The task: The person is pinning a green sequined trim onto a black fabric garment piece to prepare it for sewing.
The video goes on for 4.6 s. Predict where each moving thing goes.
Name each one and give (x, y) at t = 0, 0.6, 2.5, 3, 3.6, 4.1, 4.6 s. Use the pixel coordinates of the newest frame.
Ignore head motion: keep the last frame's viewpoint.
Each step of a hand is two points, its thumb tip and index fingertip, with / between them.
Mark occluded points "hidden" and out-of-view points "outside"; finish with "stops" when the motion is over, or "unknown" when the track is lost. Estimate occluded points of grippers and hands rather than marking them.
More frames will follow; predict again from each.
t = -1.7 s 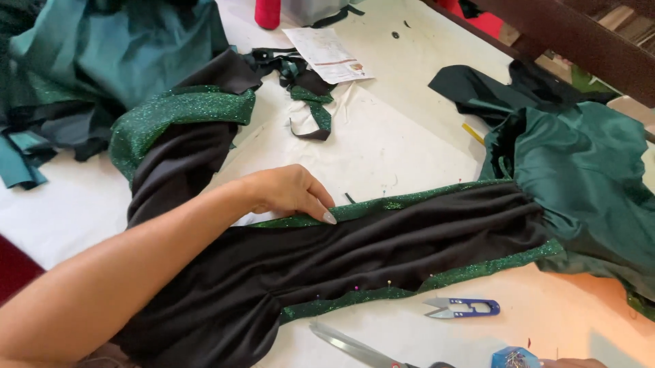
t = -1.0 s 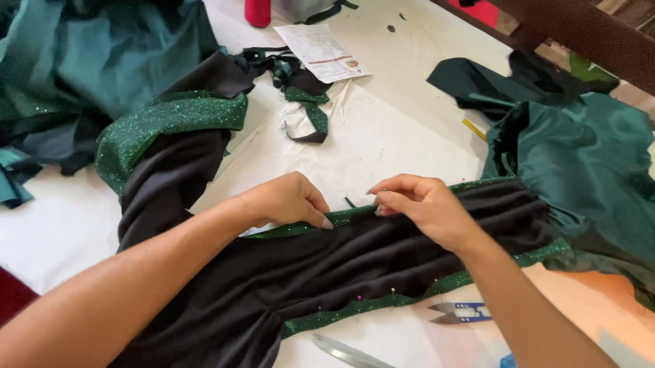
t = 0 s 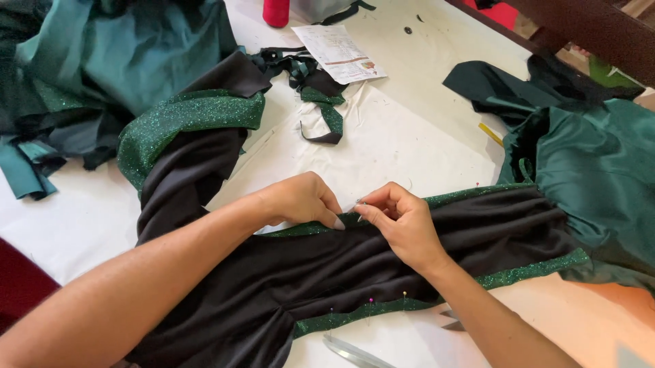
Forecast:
black garment with green sequined trim: (333, 264) (337, 263) hidden (309, 260) hidden hidden (312, 263)
straight sewing pin: (353, 210) (347, 209) (345, 223) stops
right hand: (358, 207)/(361, 201) (350, 203)/(352, 196) outside outside outside outside outside

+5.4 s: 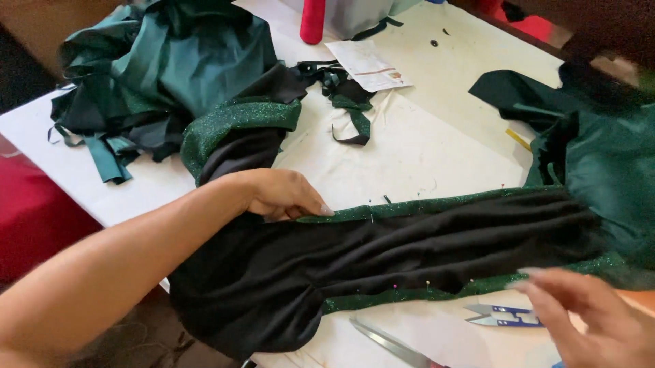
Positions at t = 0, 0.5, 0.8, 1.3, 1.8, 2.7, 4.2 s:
straight sewing pin: hidden (374, 192) (352, 195) (342, 200) (338, 204) (330, 204) (336, 212)
left hand: (325, 214)/(324, 216) (320, 225)/(325, 212) (320, 225)/(325, 211) (319, 223)/(324, 211) (320, 223)/(325, 214) (327, 227)/(329, 210) (296, 221)/(303, 219)
right hand: (524, 299)/(537, 271) (383, 193)/(381, 183) (360, 192)/(357, 186) (347, 197)/(346, 191) (342, 202)/(341, 196) (331, 198)/(330, 197) (418, 189)/(402, 190)

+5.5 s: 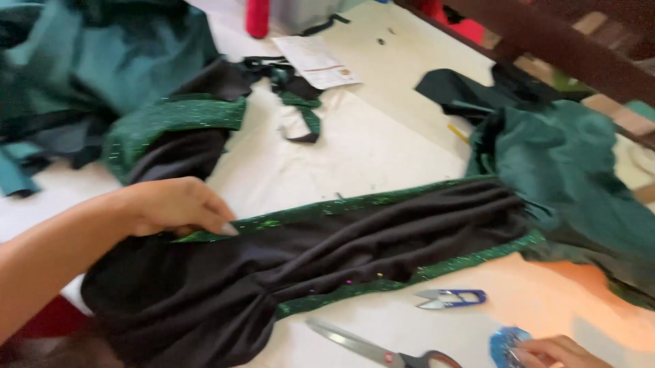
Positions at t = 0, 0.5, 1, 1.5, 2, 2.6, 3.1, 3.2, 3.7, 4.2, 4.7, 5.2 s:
straight sewing pin with teal head: hidden hidden (525, 344) hidden hidden (406, 321) (377, 271) (348, 247) (226, 212) stops
left hand: (230, 233)/(234, 229) (214, 229)/(222, 225) unknown
right hand: (526, 357)/(517, 345) (518, 357)/(520, 353) (541, 351)/(530, 351) (510, 340)/(502, 329) unknown

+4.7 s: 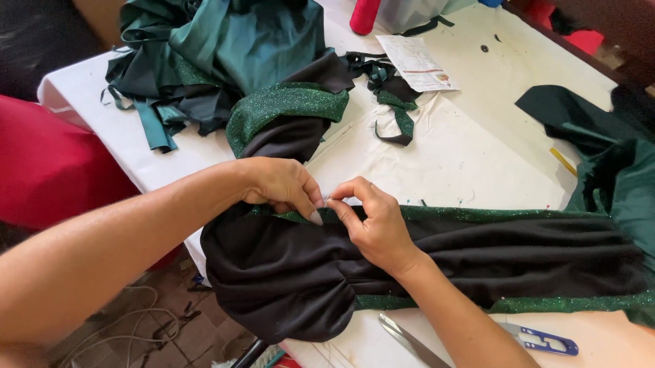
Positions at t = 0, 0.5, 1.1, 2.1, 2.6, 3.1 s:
straight sewing pin with teal head: (325, 203) (327, 204) (329, 204) (337, 224) hidden hidden
left hand: (319, 221)/(321, 208) (321, 219)/(321, 210) (325, 220)/(326, 211) (323, 217)/(323, 212) (282, 254)/(250, 240) (164, 213)/(174, 207)
right hand: (330, 201)/(334, 198) (331, 197)/(333, 192) (334, 191)/(331, 191) (413, 152)/(397, 154) (390, 255)/(390, 224) (389, 254)/(388, 222)

